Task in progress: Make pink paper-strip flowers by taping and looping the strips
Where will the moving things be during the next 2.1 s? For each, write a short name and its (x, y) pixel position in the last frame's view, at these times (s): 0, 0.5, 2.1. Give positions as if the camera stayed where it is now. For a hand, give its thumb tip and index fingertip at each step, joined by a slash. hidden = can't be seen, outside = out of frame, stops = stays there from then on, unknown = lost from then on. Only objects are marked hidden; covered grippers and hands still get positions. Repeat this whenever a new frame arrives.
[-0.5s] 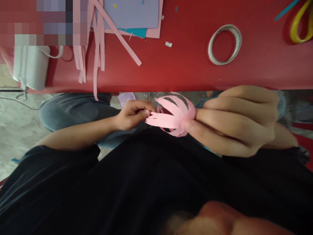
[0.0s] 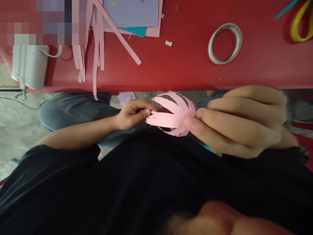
pink paper-strip flower with stem: (180, 118) (181, 106) (157, 66)
left hand: (152, 113)/(156, 115) (151, 110)/(158, 108) unknown

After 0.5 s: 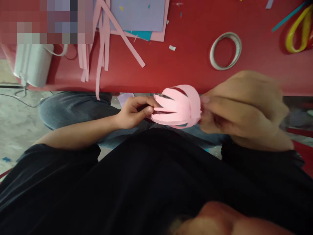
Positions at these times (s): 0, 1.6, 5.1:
pink paper-strip flower with stem: (183, 108) (162, 68) (192, 45)

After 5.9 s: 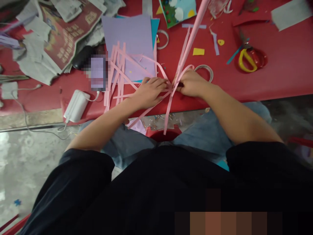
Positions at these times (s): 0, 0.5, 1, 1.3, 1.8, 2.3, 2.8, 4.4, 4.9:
pink paper-strip flower with stem: (173, 87) (170, 88) (172, 81) (173, 77) (180, 72) (171, 126) (165, 120) hidden (188, 50)
left hand: (163, 97)/(170, 88) (164, 97)/(171, 84) (153, 85)/(154, 78) (138, 71)/(139, 69) (151, 81)/(148, 68) unknown

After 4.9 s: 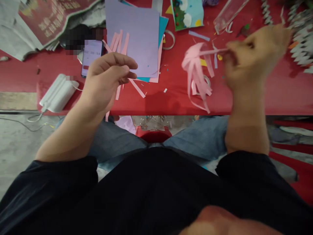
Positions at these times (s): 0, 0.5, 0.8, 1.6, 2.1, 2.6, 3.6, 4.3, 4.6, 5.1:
pink paper-strip flower with stem: (197, 57) (168, 77) (168, 80) stops
white tape roll: (202, 85) (202, 85) (201, 84) (200, 85) (163, 108) (167, 97) (169, 123) (169, 114) (177, 104) (178, 102)
left hand: (130, 70)/(134, 66) (125, 88)/(127, 86) (138, 94)/(142, 93) (156, 100)/(161, 95) (164, 106)/(162, 106) (160, 109)/(158, 84) (169, 128)/(167, 122) (167, 123)/(165, 116) (169, 123)/(168, 115) (162, 119)/(166, 115)
right hand: (217, 57)/(220, 50) (192, 77)/(193, 76) (208, 94)/(207, 91) (199, 98)/(203, 95) (171, 120)/(165, 106) (177, 102)/(180, 82) (166, 130)/(171, 124) (167, 121)/(168, 120) (166, 117)/(170, 115) (168, 115)/(170, 113)

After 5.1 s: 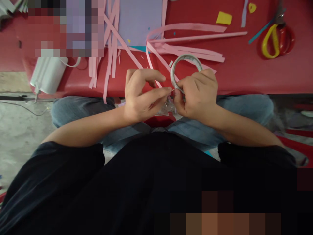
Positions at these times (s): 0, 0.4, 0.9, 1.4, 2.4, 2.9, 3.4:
white tape roll: (187, 74) (193, 68) (194, 66) (191, 71) (232, 51) (239, 53) (239, 53)
small piece of white tape: hidden hidden hidden hidden (158, 66) (185, 93) (189, 98)
left hand: (165, 96)/(171, 92) (168, 95)/(170, 87) (171, 102)/(176, 83) (174, 87)/(169, 90) (148, 65)/(159, 69) (170, 118)/(181, 89) (177, 124)/(179, 100)
right hand: (173, 91)/(175, 91) (175, 93)/(177, 92) (171, 92)/(175, 91) (167, 94)/(175, 95) (214, 46)/(232, 53) (184, 101)/(194, 102) (189, 104)/(211, 113)

